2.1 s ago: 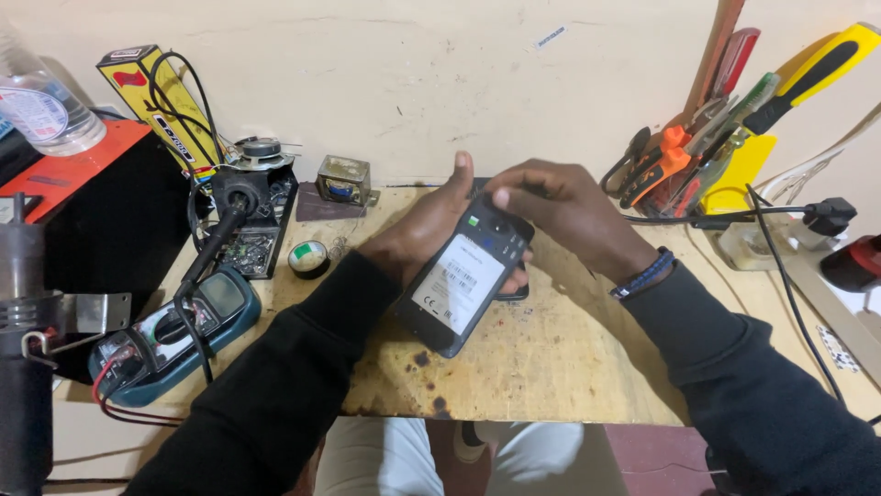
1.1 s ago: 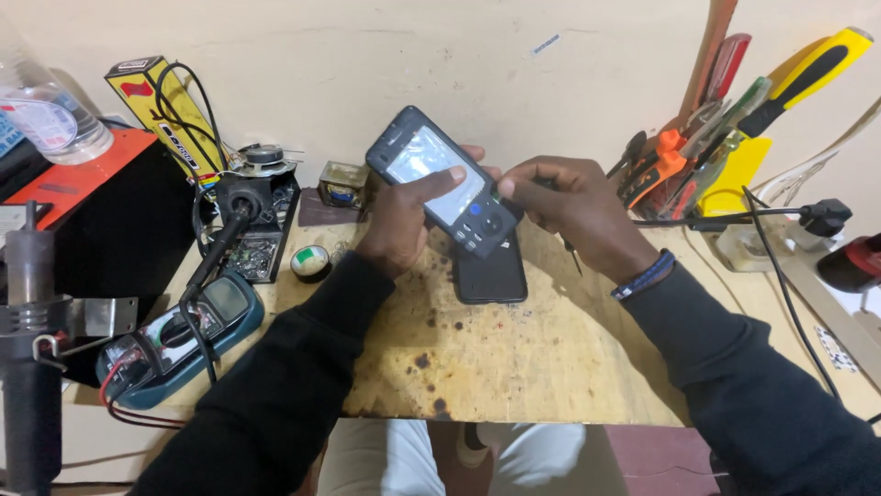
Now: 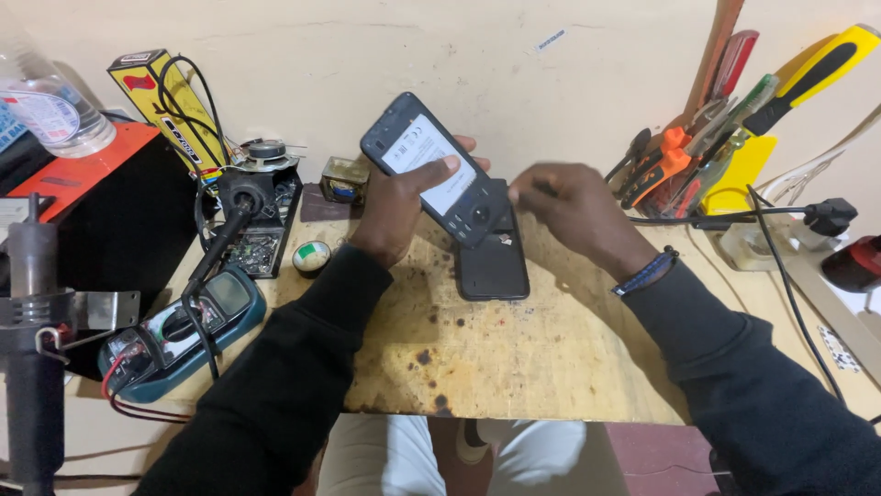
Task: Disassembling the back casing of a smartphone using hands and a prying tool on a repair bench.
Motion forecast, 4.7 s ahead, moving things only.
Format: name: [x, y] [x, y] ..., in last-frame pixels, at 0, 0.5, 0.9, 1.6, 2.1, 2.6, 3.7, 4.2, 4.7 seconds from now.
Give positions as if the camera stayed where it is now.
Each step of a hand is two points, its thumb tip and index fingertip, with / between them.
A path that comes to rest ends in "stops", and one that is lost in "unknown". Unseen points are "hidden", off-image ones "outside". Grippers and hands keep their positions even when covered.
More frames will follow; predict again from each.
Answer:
black smartphone with white label: [435, 169] [431, 169] [447, 161] [493, 233] [470, 213] [463, 215] stops
green precision screwdriver: hidden hidden hidden hidden [596, 135] [570, 149] [537, 162] stops
left hand: [461, 160]/[474, 137] [454, 158]/[467, 137] [461, 146]/[471, 121] [479, 157]/[545, 205] [440, 133]/[512, 175] [420, 133]/[500, 177] [435, 140]/[508, 181] [433, 136]/[506, 180] [435, 144]/[504, 183]
right hand: [515, 189]/[506, 194] [510, 226]/[503, 227] [530, 190]/[514, 176] [548, 135]/[526, 131] [589, 102]/[609, 94] [550, 141]/[573, 116] [520, 154]/[507, 128] [530, 146]/[524, 121] [536, 166]/[524, 128]

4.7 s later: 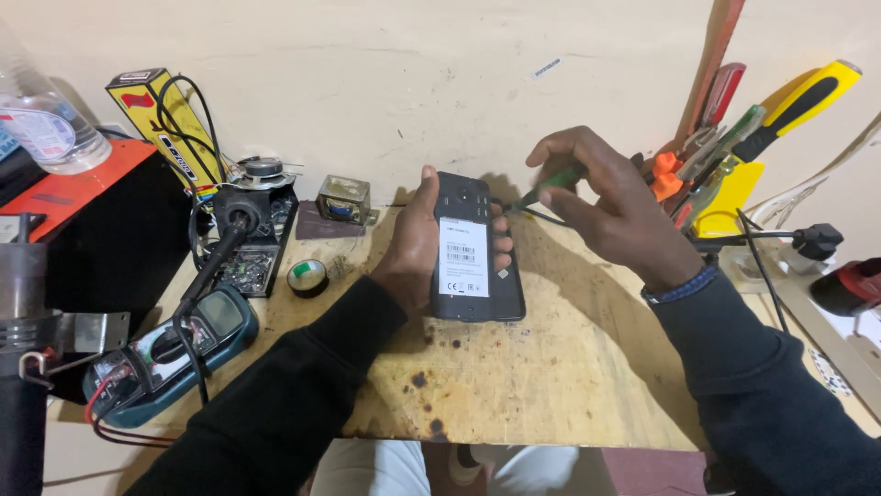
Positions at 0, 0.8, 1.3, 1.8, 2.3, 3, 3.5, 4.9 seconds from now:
black smartphone with white label: [463, 245] [459, 243] [458, 243] [460, 245] [437, 238] [462, 269] [467, 248] [467, 251]
green precision screwdriver: [544, 187] [538, 189] [539, 190] [541, 189] [548, 203] [541, 217] [560, 191] [536, 194]
left hand: [437, 168]/[505, 207] [434, 162]/[499, 206] [434, 163]/[499, 207] [434, 165]/[497, 207] [419, 154]/[484, 216] [472, 188]/[510, 253] [450, 163]/[510, 212] [443, 174]/[506, 221]
right hand: [538, 194]/[527, 158] [535, 205]/[534, 161] [532, 191]/[537, 159] [531, 201]/[536, 163] [535, 214]/[536, 173] [532, 231]/[517, 197] [549, 191]/[567, 165] [525, 186]/[524, 159]

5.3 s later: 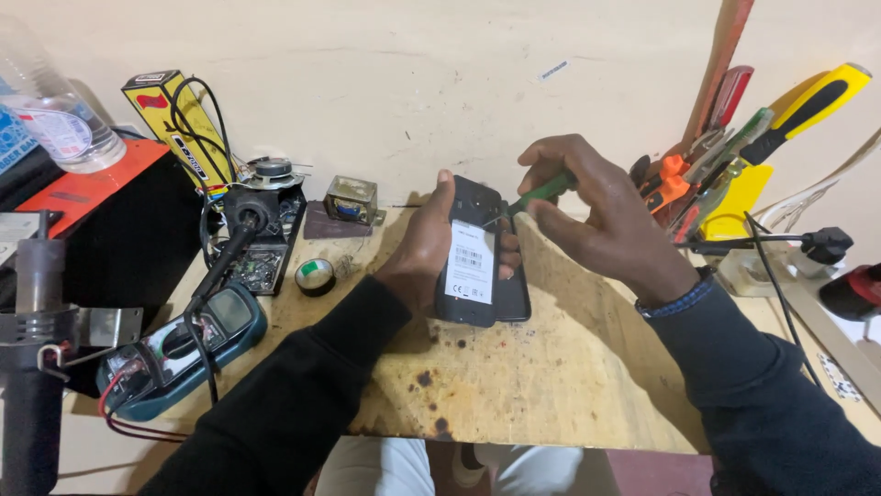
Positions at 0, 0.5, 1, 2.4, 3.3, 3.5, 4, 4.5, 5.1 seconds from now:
green precision screwdriver: [537, 194] [541, 190] [538, 194] [553, 210] [552, 198] [550, 199] [526, 219] [525, 211] [537, 200]
left hand: [455, 175]/[512, 222] [443, 172]/[505, 217] [448, 173]/[508, 220] [450, 170]/[501, 231] [476, 179]/[519, 238] [475, 180]/[520, 237] [463, 182]/[505, 225] [462, 179]/[510, 231] [456, 176]/[516, 221]
right hand: [525, 207]/[522, 159] [531, 199]/[538, 162] [535, 198]/[532, 173] [541, 219]/[533, 189] [538, 197]/[558, 178] [538, 199]/[556, 181] [518, 207]/[505, 187] [526, 209]/[509, 186] [517, 207]/[522, 180]

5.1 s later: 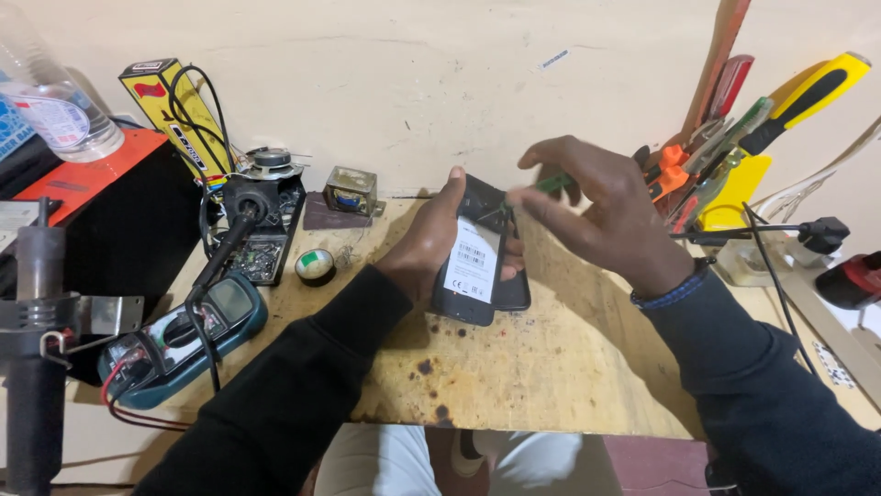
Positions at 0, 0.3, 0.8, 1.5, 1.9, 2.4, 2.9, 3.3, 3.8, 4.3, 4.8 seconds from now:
green precision screwdriver: [537, 190] [529, 184] [539, 185] [554, 178] [548, 199] [553, 201] [557, 187] [551, 187] [539, 190] stops
left hand: [456, 167]/[515, 212] [458, 165]/[522, 215] [460, 163]/[521, 223] [454, 165]/[512, 214] [454, 161]/[494, 212] [465, 175]/[497, 218] [466, 156]/[526, 191] [459, 157]/[524, 193] [457, 157]/[521, 193] [456, 157]/[514, 195] [461, 167]/[525, 207]
right hand: [517, 197]/[522, 170] [519, 198]/[521, 165] [523, 195]/[526, 170] [538, 178]/[550, 156] [536, 203]/[529, 173] [540, 200]/[535, 174] [543, 178]/[564, 150] [542, 182]/[561, 161] [534, 185]/[554, 167] [518, 189]/[535, 172] [519, 189]/[530, 139]

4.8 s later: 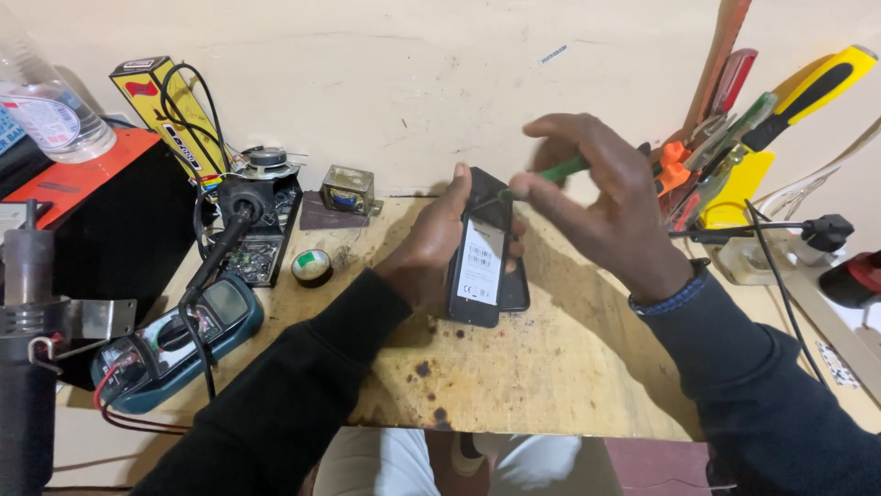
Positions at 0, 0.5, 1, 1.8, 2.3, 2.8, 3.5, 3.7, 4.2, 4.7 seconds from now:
black smartphone with white label: [480, 247] [479, 243] [475, 243] [475, 243] [476, 244] [475, 244] [474, 244] [474, 243] [459, 239] [467, 249]
green precision screwdriver: [537, 179] [532, 182] [531, 178] [535, 178] [533, 182] [531, 181] [532, 181] [531, 178] [546, 200] [558, 170]
left hand: [458, 163]/[523, 204] [459, 156]/[523, 203] [453, 158]/[519, 198] [454, 157]/[521, 201] [452, 157]/[521, 203] [451, 158]/[521, 203] [452, 157]/[518, 202] [450, 155]/[516, 196] [453, 151]/[505, 209] [467, 159]/[516, 211]
right hand: [516, 184]/[526, 134] [540, 173]/[532, 152] [516, 195]/[535, 152] [530, 186]/[539, 161] [528, 188]/[539, 169] [519, 193]/[531, 168] [531, 183]/[529, 165] [531, 184]/[536, 161] [536, 203]/[532, 194] [549, 172]/[568, 160]

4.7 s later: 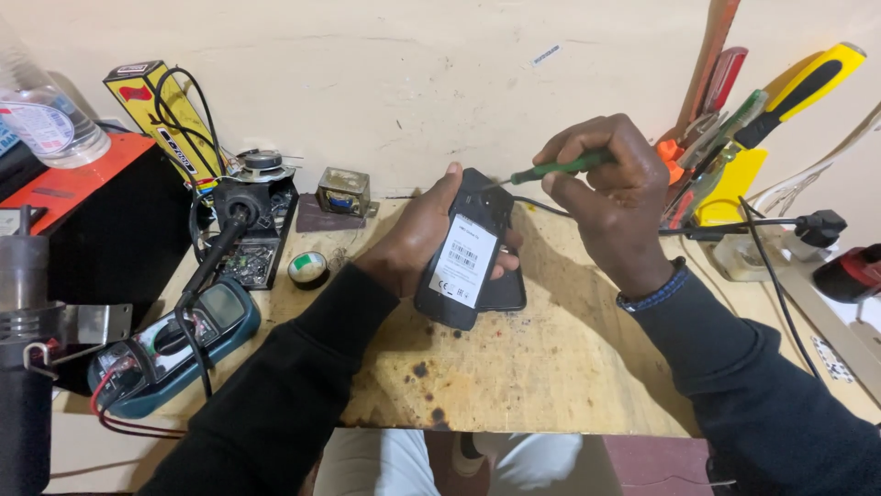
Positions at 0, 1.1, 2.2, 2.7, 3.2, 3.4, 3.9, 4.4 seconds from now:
green precision screwdriver: [553, 169] [543, 176] [516, 148] stops
left hand: [463, 159]/[512, 211] [467, 173]/[515, 222] [469, 166]/[509, 214] [458, 177]/[501, 198] [458, 179]/[497, 189] [457, 176]/[501, 189] [456, 177]/[500, 192] [453, 175]/[497, 197]
right hand: [544, 172]/[563, 160] [530, 177]/[547, 175] [504, 108]/[505, 112] [500, 134]/[506, 117] [505, 151]/[496, 123] [512, 139]/[510, 120] [501, 166]/[510, 117] [508, 160]/[511, 119]

